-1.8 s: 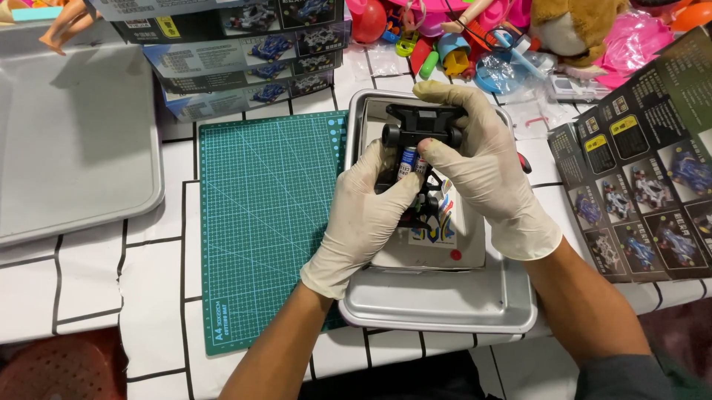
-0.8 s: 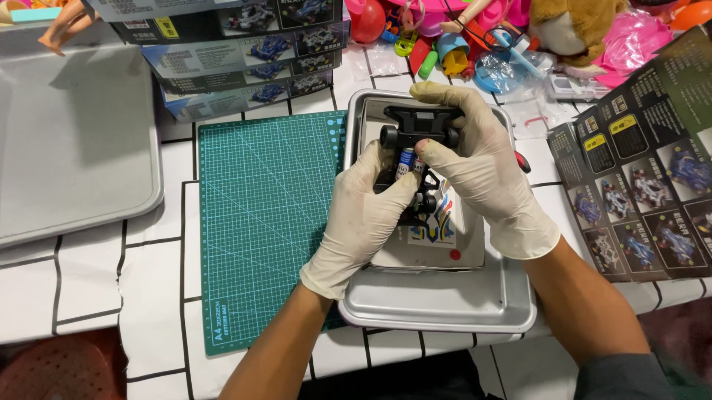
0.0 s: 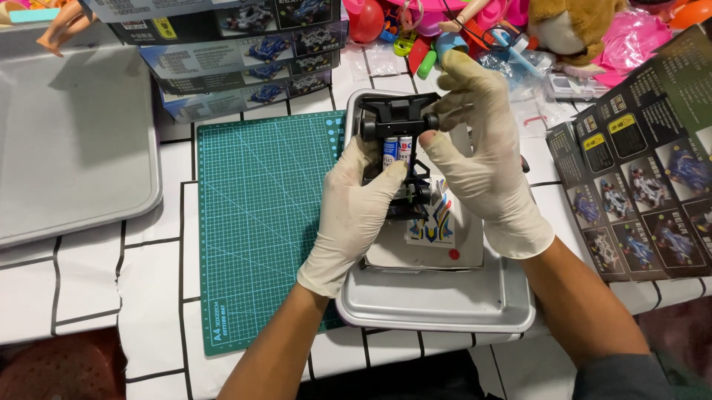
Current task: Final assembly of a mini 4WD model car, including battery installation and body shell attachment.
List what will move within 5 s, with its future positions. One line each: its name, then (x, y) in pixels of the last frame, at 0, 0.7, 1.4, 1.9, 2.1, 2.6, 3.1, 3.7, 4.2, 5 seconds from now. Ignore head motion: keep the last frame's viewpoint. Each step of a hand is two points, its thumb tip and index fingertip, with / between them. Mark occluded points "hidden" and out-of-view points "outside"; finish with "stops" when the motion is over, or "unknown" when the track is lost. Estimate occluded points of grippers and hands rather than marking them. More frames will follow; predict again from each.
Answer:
black mini 4WD chassis: (397, 156) (382, 151) (381, 152) (385, 154) (388, 154) (391, 156) stops
blue and white AA battery: (405, 151) (393, 148) (389, 138) (492, 109) (490, 112) (484, 119) (477, 127) stops
blue and white AA battery: (389, 153) (377, 143) (373, 141) (378, 148) (381, 148) (386, 153) (391, 157) (410, 162) (476, 125) hidden
left hand: (403, 163)/(400, 126) (384, 150)/(386, 123) (379, 149)/(376, 129) (384, 164)/(365, 131) (385, 169)/(363, 131) (375, 146)/(378, 126) (373, 147)/(379, 127) (375, 151)/(376, 128) (391, 158)/(400, 131) (375, 147)/(379, 116)
right hand: (423, 133)/(453, 63) (396, 164)/(391, 132) (420, 148)/(388, 143) (482, 116)/(478, 113) (486, 113)/(493, 109) (417, 145)/(410, 126) (396, 165)/(391, 127) (408, 151)/(424, 140) (486, 115)/(479, 114) (428, 135)/(436, 110)

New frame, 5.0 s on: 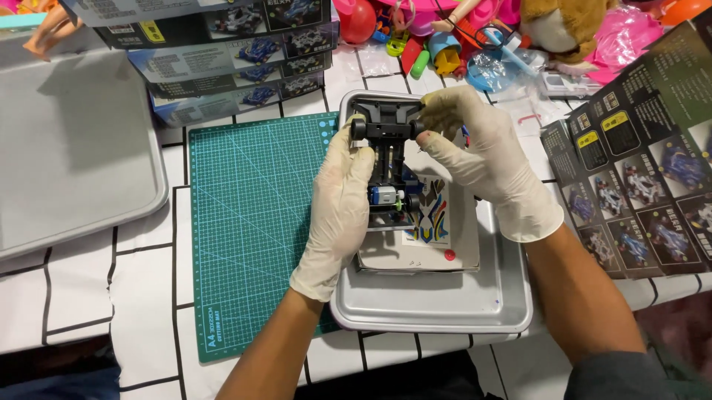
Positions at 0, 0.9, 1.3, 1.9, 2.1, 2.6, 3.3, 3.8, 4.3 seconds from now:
black mini 4WD chassis: (388, 159) (362, 133) (391, 147) (398, 149) (401, 153) (396, 152) (394, 149) (393, 145) (388, 136)
black battery retaining clip: hidden (427, 145) (429, 149) (456, 92) (439, 109) (396, 150) (393, 146) (389, 143) (387, 134)
left hand: (367, 149)/(371, 117) (384, 163)/(302, 100) (397, 177)/(338, 99) (399, 179)/(384, 132) (399, 185)/(391, 141) (400, 182)/(389, 136) (398, 180)/(389, 132) (394, 174)/(383, 131) (387, 168)/(370, 125)
right hand: (421, 136)/(429, 110) (428, 155)/(425, 136) (441, 150)/(440, 143) (465, 96)/(467, 86) (419, 139)/(423, 134) (408, 149)/(409, 152) (406, 139)/(407, 147) (407, 144)/(399, 144) (426, 126)/(449, 100)

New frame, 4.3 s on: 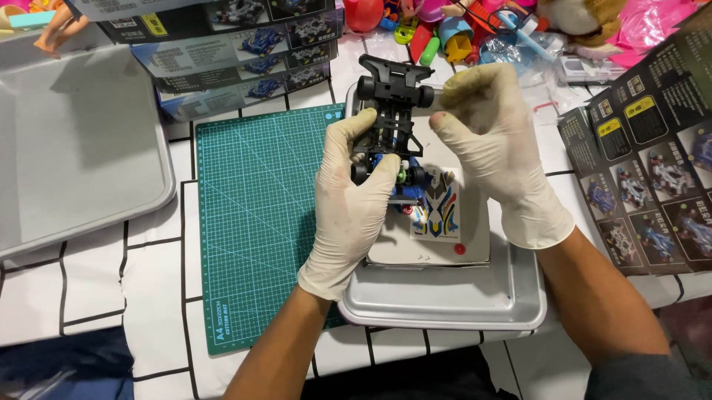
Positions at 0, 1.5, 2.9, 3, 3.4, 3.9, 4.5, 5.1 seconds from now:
black mini 4WD chassis: (392, 128) (408, 129) (399, 126) (399, 126) (398, 125) (399, 125) (403, 121) (412, 125)
black battery retaining clip: (392, 126) (408, 128) (400, 121) (400, 121) (399, 120) (400, 120) (403, 119) (411, 125)
left hand: (391, 160)/(373, 116) (404, 162)/(391, 117) (400, 160)/(383, 110) (398, 161)/(382, 110) (397, 160)/(382, 110) (398, 159)/(385, 110) (395, 155)/(381, 109) (403, 162)/(391, 112)
right hand: (431, 116)/(457, 89) (422, 130)/(423, 101) (425, 124)/(423, 115) (424, 123)/(422, 116) (423, 121)/(423, 113) (426, 123)/(422, 115) (434, 113)/(466, 79) (425, 130)/(434, 91)

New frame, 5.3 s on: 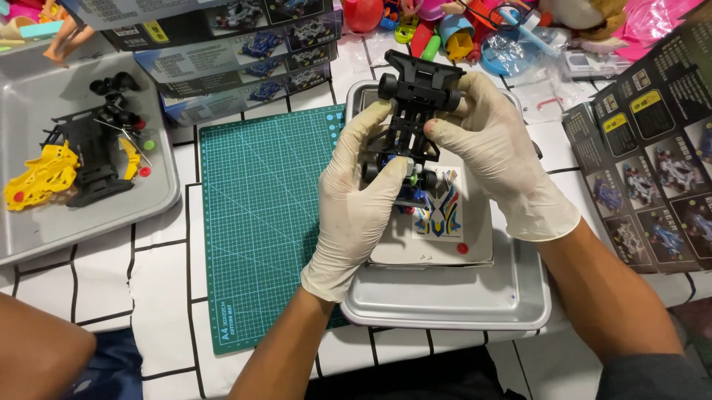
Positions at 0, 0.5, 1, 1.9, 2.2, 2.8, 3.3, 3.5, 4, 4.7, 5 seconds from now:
black mini 4WD chassis: (411, 126) (408, 134) (401, 147) (406, 150) (409, 155) (408, 171) (408, 169) (410, 173) (405, 174) (336, 133) (325, 132)
blue car body shell: (414, 194) (414, 194) (414, 194) (414, 194) (414, 194) (414, 194) (414, 194) (414, 194) (414, 194) (414, 194) (403, 182)
left hand: (403, 162)/(387, 107) (400, 163)/(383, 117) (390, 151)/(390, 136) (394, 153)/(395, 141) (397, 149)/(383, 127) (401, 155)/(397, 143) (399, 152)/(395, 136) (401, 156)/(398, 138) (404, 155)/(396, 136) (345, 136)/(346, 118) (322, 132)/(312, 110)
right hand: (426, 126)/(438, 94) (425, 129)/(439, 92) (420, 136)/(427, 102) (422, 133)/(423, 98) (413, 135)/(419, 108) (397, 154)/(400, 137) (397, 154)/(395, 114) (401, 150)/(402, 99) (402, 157)/(398, 112) (420, 162)/(417, 125) (409, 189)/(397, 134)

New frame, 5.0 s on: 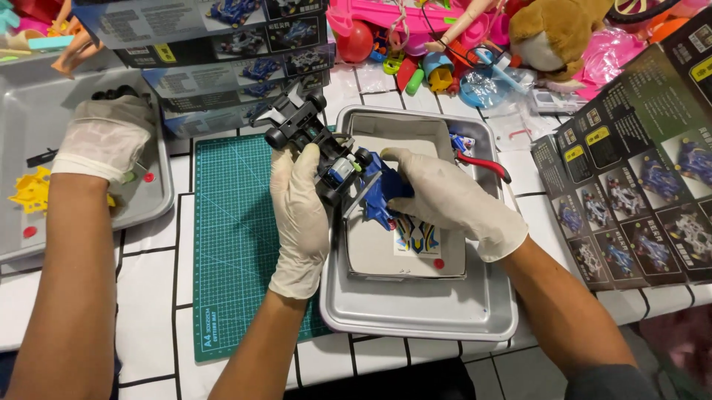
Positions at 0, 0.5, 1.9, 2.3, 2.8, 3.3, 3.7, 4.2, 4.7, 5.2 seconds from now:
black mini 4WD chassis: (317, 148) (302, 145) (289, 153) (339, 149) (356, 152) (351, 167) (358, 169) (357, 167) (342, 165) (343, 165)
blue car body shell: (384, 192) (427, 127) (424, 123) (416, 119) (390, 160) (378, 171) (375, 168) (367, 167) (348, 163) (347, 162)
left hand: (314, 147)/(306, 128) (301, 142)/(293, 124) (297, 168)/(302, 189) (356, 152)/(354, 141) (375, 140)/(363, 130) (360, 151)/(352, 138) (387, 169)/(372, 136) (369, 159)/(359, 139) (353, 155)/(357, 131) (364, 158)/(362, 137)
right hand: (392, 204)/(383, 153) (441, 118)/(444, 114) (438, 119)/(441, 106) (427, 121)/(435, 112) (385, 182)/(393, 156) (377, 209)/(371, 156) (369, 213)/(370, 153) (372, 230)/(370, 144) (380, 209)/(368, 159) (375, 213)/(371, 162)

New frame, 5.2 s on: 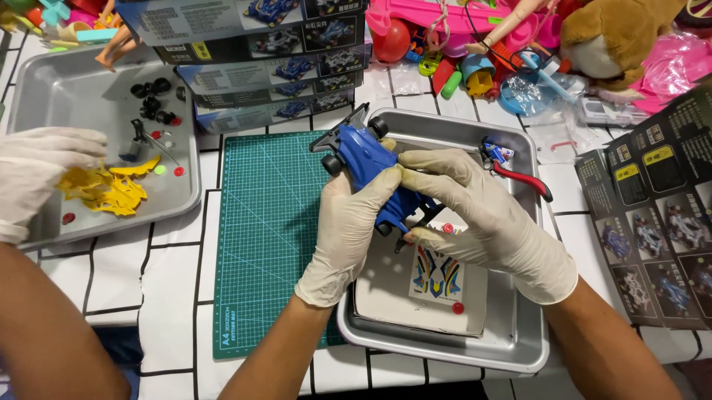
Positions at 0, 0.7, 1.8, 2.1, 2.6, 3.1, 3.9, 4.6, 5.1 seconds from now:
black mini 4WD chassis: (373, 176) (299, 155) (337, 165) (341, 170) (348, 174) (347, 174) (351, 172) (347, 170) (346, 169)
blue car body shell: (377, 174) (303, 150) (342, 160) (348, 167) (355, 170) (353, 170) (358, 168) (352, 166) (353, 166)
left hand: (395, 169)/(394, 146) (319, 146)/(314, 129) (370, 154)/(342, 137) (371, 164)/(349, 143) (380, 168)/(359, 148) (378, 168)/(362, 149) (385, 171)/(369, 149) (379, 166)/(359, 142) (372, 164)/(366, 148)
right hand: (403, 229)/(403, 177) (430, 197)/(415, 170) (408, 185)/(401, 180) (409, 185)/(408, 181) (412, 179)/(416, 177) (407, 181)/(411, 179) (417, 176)/(420, 176) (406, 193)/(414, 174) (405, 197)/(416, 177)

